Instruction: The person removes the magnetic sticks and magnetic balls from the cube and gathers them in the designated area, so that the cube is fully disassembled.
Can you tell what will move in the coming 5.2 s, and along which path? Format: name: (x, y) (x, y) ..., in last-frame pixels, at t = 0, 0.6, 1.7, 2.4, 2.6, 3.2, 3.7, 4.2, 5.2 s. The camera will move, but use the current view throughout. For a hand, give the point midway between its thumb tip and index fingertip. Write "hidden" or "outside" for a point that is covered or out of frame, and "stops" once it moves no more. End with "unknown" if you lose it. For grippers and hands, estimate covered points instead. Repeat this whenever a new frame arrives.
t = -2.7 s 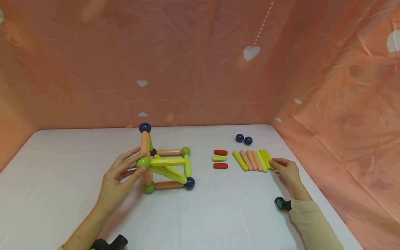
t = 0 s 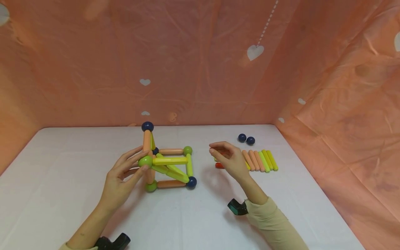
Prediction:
long yellow magnetic stick: (170, 160) (170, 160) (171, 159) (192, 151) (200, 149) (223, 149) (243, 149) (264, 151) (278, 156)
right hand: (208, 149) (188, 156) (176, 158) (196, 153) (204, 151) (226, 151) (246, 151) (266, 154) (280, 159)

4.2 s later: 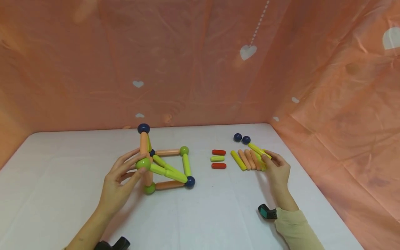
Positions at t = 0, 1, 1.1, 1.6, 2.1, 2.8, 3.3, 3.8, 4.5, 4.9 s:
long yellow magnetic stick: (259, 151) (273, 155) (273, 155) (271, 159) stops
left hand: (141, 163) (142, 164) (142, 163) (142, 163) (141, 163) (140, 165) (144, 173) stops
right hand: (262, 153) (276, 157) (276, 158) (270, 154) (249, 149) (226, 150) (214, 154) (198, 159) (181, 158) (172, 157)

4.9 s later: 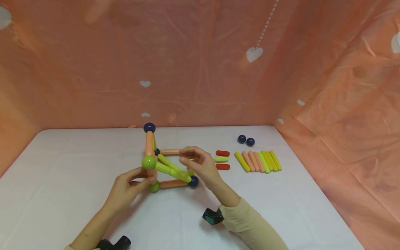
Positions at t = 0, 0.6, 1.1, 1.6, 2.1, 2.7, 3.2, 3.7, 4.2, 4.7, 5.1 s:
green magnetic ball: (149, 162) (149, 162) (149, 162) (149, 163) (151, 163) (159, 158) (159, 156) (157, 157) (160, 157) (157, 158) (157, 154)
left hand: (151, 174) (146, 160) (146, 160) (146, 161) (147, 160) stops
right hand: (177, 156) (163, 157) (151, 159) (144, 161) (148, 161) (156, 157) (156, 155) (155, 155) (157, 157) (155, 157) (155, 153)

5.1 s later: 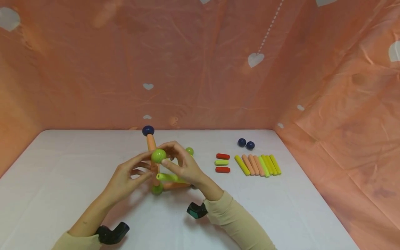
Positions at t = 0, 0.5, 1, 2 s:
green magnetic ball: (159, 156) (173, 155) (188, 152) (216, 141)
right hand: (157, 155) (170, 154) (186, 151) (215, 140)

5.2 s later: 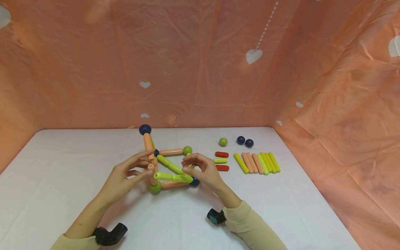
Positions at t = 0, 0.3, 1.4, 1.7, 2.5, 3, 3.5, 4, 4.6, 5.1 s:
short lime-green magnetic stick: (163, 176) (163, 176) (164, 171) (167, 165) (199, 166) (215, 171) (221, 175) (221, 176) hidden hidden
right hand: (181, 166) (175, 170) (161, 173) (164, 168) (196, 168) (211, 171) (219, 176) (218, 176) (209, 172) (189, 177)

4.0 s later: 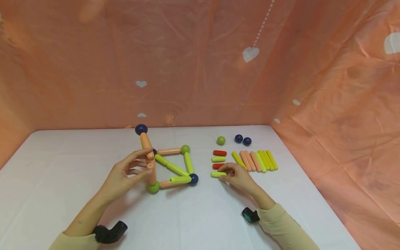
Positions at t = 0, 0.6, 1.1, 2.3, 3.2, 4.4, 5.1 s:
long lime-green magnetic stick: (181, 180) (181, 180) (181, 180) (194, 160) (228, 149) (272, 147) (277, 157)
right hand: (216, 175) (207, 171) (187, 176) (191, 165) (223, 157) (270, 153) (277, 162)

